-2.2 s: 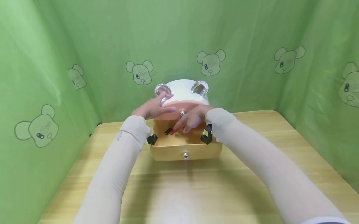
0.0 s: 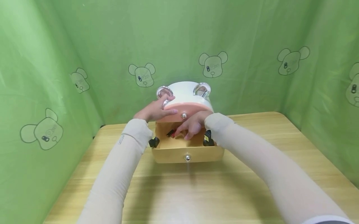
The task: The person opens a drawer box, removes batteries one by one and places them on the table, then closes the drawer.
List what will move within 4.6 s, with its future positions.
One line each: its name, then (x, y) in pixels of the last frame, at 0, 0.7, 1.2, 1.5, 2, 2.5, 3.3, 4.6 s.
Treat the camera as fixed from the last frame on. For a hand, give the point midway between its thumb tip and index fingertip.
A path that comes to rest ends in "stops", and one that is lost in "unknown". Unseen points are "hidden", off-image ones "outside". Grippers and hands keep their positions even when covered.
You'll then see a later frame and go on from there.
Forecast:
red battery: (173, 134) (177, 134) (179, 138) (180, 138) (182, 140) (183, 141) (184, 139) (188, 133)
right hand: (188, 138) (191, 141) (193, 143) (193, 144) (195, 146) (197, 143) (195, 141) (197, 133)

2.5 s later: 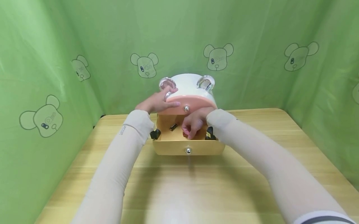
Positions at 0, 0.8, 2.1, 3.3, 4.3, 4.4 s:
red battery: (185, 134) (186, 133) (190, 127) (198, 121) (206, 117) (206, 117)
right hand: (198, 137) (197, 135) (199, 128) (207, 122) (215, 118) (216, 118)

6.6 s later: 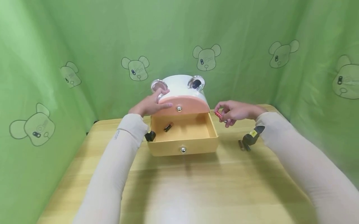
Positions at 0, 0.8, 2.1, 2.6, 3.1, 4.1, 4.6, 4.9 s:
red battery: (219, 115) (222, 118) (225, 127) (228, 130) (231, 130) (231, 133) stops
right hand: (227, 115) (229, 119) (233, 128) (235, 129) (237, 131) (237, 134) stops

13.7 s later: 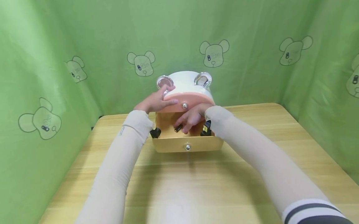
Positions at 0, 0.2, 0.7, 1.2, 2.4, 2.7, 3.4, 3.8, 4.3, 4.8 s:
black and copper battery: (178, 128) (180, 129) (184, 135) hidden (183, 131) (183, 130) (185, 129) (186, 126) stops
right hand: (187, 130) (187, 130) (191, 135) (191, 137) (192, 134) (192, 133) (194, 131) (194, 128) stops

